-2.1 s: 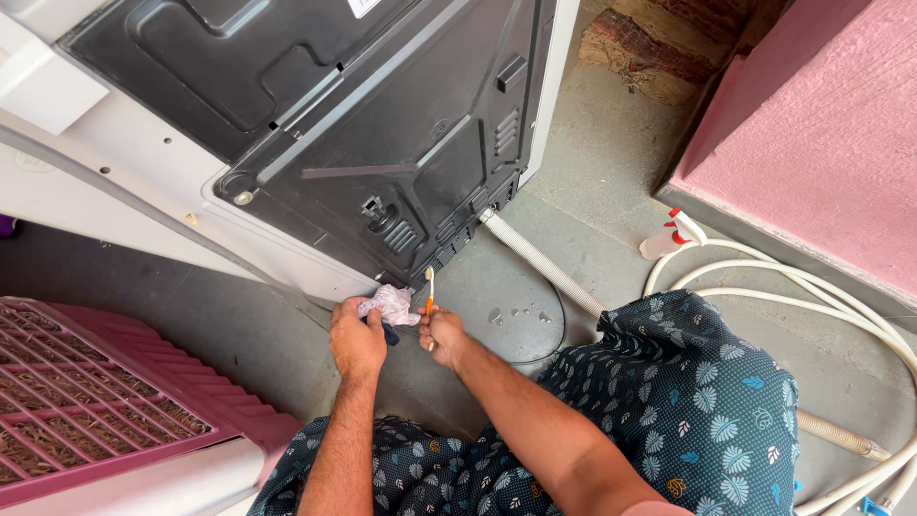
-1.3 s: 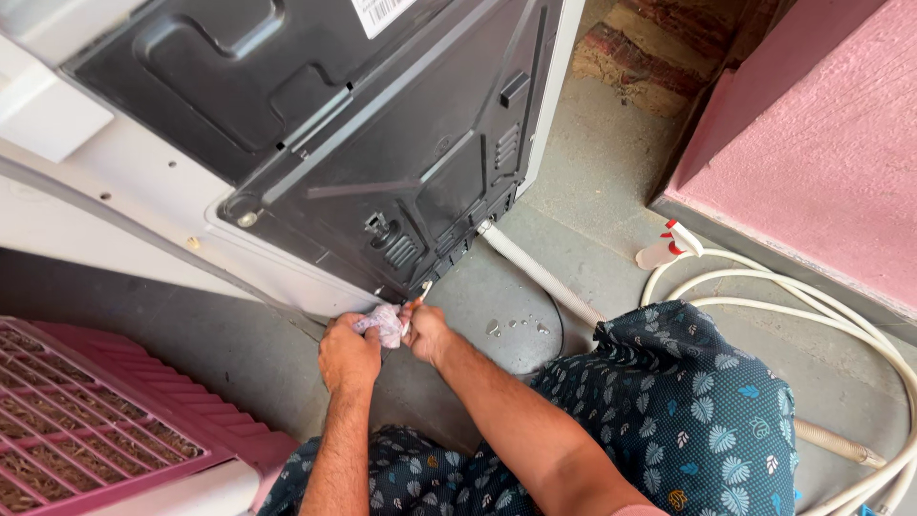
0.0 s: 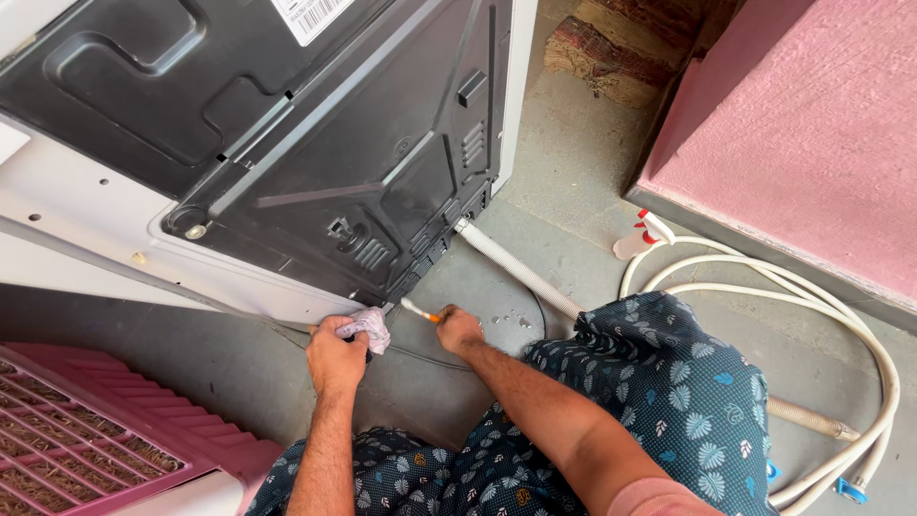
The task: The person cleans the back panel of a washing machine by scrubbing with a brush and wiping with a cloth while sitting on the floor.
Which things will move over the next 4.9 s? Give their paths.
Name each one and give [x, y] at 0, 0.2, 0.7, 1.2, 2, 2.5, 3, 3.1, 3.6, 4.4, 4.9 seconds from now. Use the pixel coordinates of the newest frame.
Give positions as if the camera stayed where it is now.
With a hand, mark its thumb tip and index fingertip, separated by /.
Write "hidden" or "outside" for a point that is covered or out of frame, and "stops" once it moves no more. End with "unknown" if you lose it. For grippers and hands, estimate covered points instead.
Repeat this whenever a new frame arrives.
orange and white toothbrush: [431, 317] [434, 297] [431, 287] [434, 288] [432, 307] [433, 302] [428, 305] [431, 304] [414, 319] [437, 307] [437, 294]
right hand: [445, 319]/[439, 316] [447, 296]/[442, 294] [439, 284]/[440, 280] [443, 278]/[448, 277] [435, 302]/[434, 298] [440, 296]/[433, 294] [429, 306]/[431, 299] [435, 304]/[437, 296] [408, 343]/[408, 324] [450, 316]/[443, 303] [450, 295]/[444, 288]

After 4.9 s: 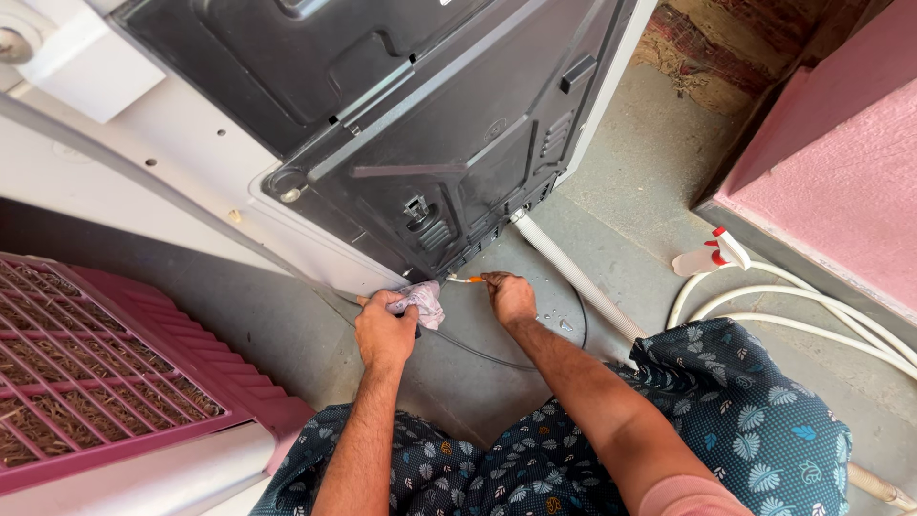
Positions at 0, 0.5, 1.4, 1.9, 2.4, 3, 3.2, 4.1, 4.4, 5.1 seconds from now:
orange and white toothbrush: [477, 280] [477, 289] [479, 285] [480, 290] [477, 286] [488, 264] [486, 262] [488, 289] [477, 291] [493, 291]
right hand: [491, 282]/[485, 275] [491, 295]/[490, 297] [486, 296]/[474, 290] [487, 300]/[494, 303] [487, 292]/[485, 295] [501, 270]/[495, 265] [500, 271]/[490, 259] [502, 291]/[495, 292] [488, 301]/[478, 305] [501, 291]/[490, 300]

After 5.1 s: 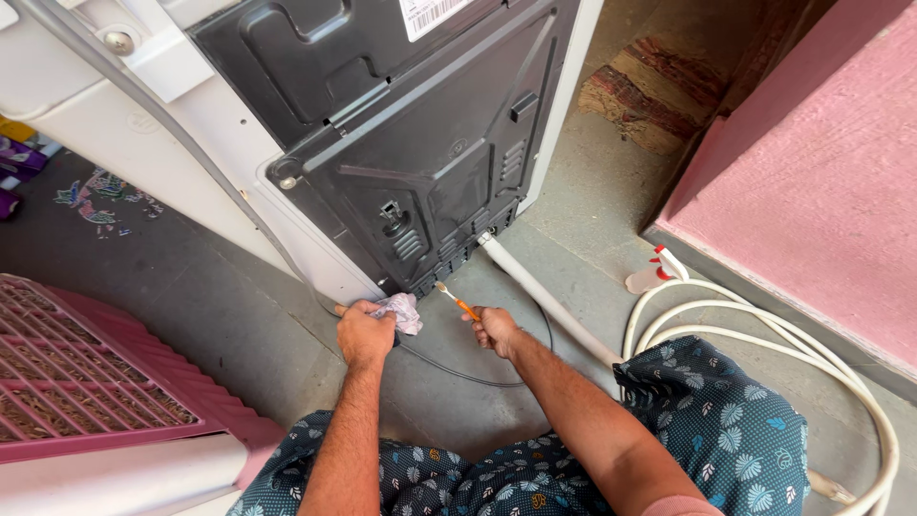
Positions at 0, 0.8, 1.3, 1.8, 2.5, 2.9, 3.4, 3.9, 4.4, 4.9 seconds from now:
orange and white toothbrush: [466, 308] [452, 295] [469, 293] [478, 290] [479, 291] [484, 274] [495, 263] [481, 263] [481, 270] [468, 284]
pale pink patterned cloth: [401, 312] [399, 311] [398, 314] [398, 314] [400, 313] [401, 306] [451, 318] [477, 274] [499, 271] [498, 285]
left hand: [392, 314]/[380, 312] [389, 314]/[377, 310] [389, 318]/[377, 313] [391, 319]/[378, 315] [391, 317]/[379, 312] [395, 316]/[380, 312] [445, 328]/[439, 316] [467, 303]/[465, 286] [476, 299]/[478, 293] [472, 313]/[476, 311]
right hand: [474, 308]/[463, 317] [456, 306]/[447, 311] [467, 299]/[462, 308] [485, 301]/[491, 308] [479, 299]/[481, 300] [489, 285]/[488, 286] [495, 269]/[494, 272] [465, 267]/[457, 274] [467, 276]/[457, 284] [460, 295]/[453, 306]

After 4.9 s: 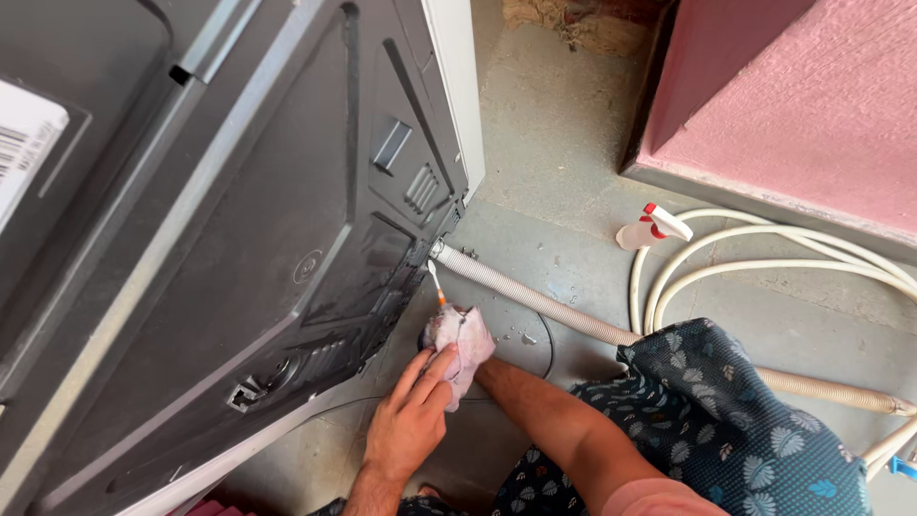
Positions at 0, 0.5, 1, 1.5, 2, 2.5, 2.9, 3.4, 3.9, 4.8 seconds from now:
orange and white toothbrush: [441, 298] [446, 295] [451, 275] [451, 268] [470, 268] [496, 263] [476, 234] [479, 229] [498, 223] [484, 246]
pale pink patterned cloth: [460, 348] [431, 406] [433, 424] [433, 428] [443, 432] [459, 418] [469, 407] [466, 395] [464, 400] [475, 396]
left hand: [437, 399]/[440, 399] [417, 411]/[419, 402] [429, 430]/[420, 412] [418, 430]/[418, 417] [429, 432]/[426, 418] [442, 423]/[437, 409] [445, 416]/[447, 402] [439, 413]/[443, 398] [439, 418]/[444, 404] [448, 414]/[452, 400]
right hand: [435, 316]/[432, 328] [448, 300]/[443, 312] [449, 279]/[435, 290] [445, 284]/[445, 290] [467, 278]/[474, 282] [491, 277]/[496, 273] [495, 232]/[491, 233] [493, 219]/[496, 221] [507, 227]/[511, 229] [492, 250]/[496, 253]

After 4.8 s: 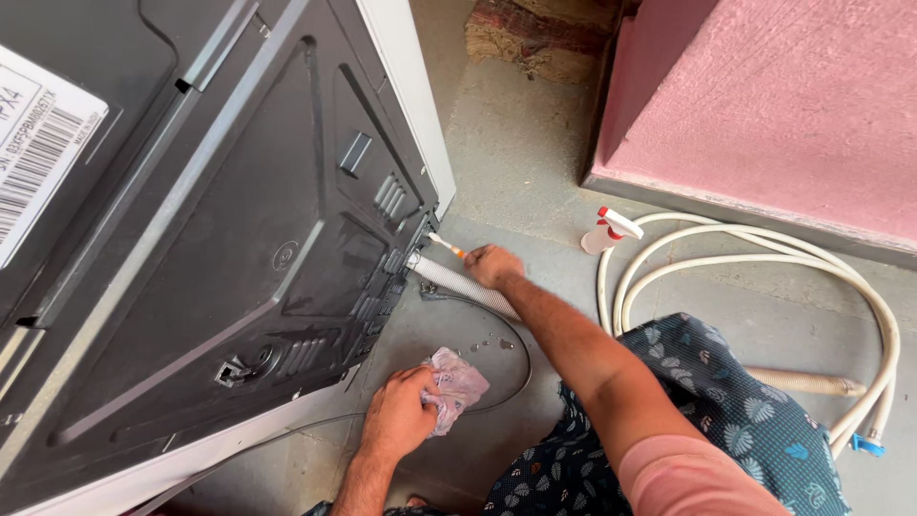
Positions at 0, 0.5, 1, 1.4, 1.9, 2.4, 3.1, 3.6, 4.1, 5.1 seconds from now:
orange and white toothbrush: [460, 254] [467, 253] [483, 241] [490, 389] outside outside outside outside outside [413, 336]
pale pink patterned cloth: [453, 386] [461, 385] [467, 363] [442, 361] [438, 460] outside outside outside outside [535, 157]
left hand: [428, 404]/[431, 391] [435, 401]/[440, 388] [445, 374]/[435, 351] [404, 380]/[407, 360] [352, 463]/[370, 444] outside outside outside outside [443, 324]/[437, 303]
right hand: [467, 256]/[471, 260] [477, 259]/[482, 261] [487, 242]/[499, 238] [526, 418]/[506, 390] outside outside outside outside outside [530, 203]/[628, 43]

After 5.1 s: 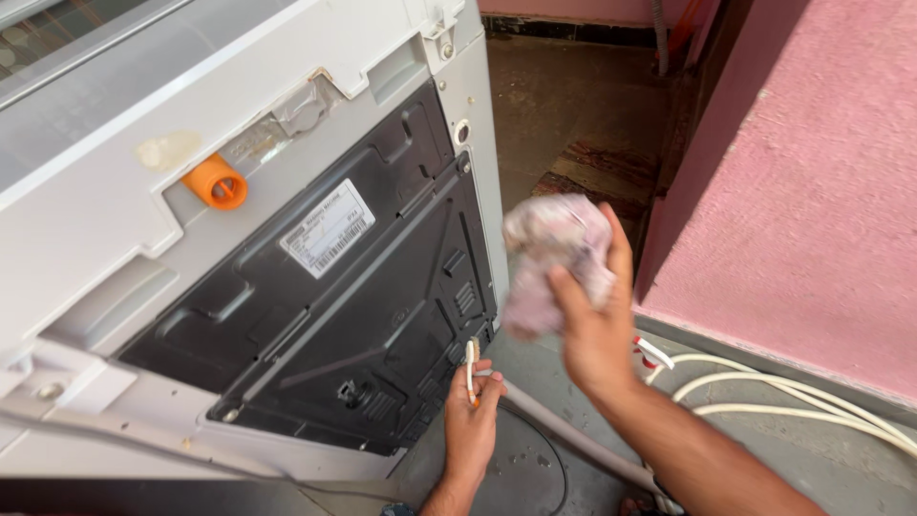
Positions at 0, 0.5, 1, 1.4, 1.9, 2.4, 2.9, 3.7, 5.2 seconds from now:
orange and white toothbrush: [471, 384] [462, 443] [475, 432] [457, 427] [457, 423] [446, 405] [434, 416] [404, 442] [323, 502]
pale pink patterned cloth: [555, 258] [410, 249] [486, 272] [449, 205] [483, 334] [445, 351] [441, 340] [418, 346] [360, 364]
left hand: [494, 376]/[490, 365] [489, 432]/[491, 436] [481, 426]/[491, 417] [467, 418]/[478, 414] [471, 418]/[483, 420] [461, 396]/[476, 396] [448, 406]/[460, 400] [403, 438]/[391, 395] [325, 493]/[359, 474]
right hand: [551, 277]/[597, 215] [411, 269]/[404, 237] [495, 268]/[499, 240] [444, 232]/[446, 200] [480, 332]/[495, 310] [444, 364]/[456, 332] [457, 361]/[444, 335] [420, 374]/[408, 350] [373, 389]/[347, 374]

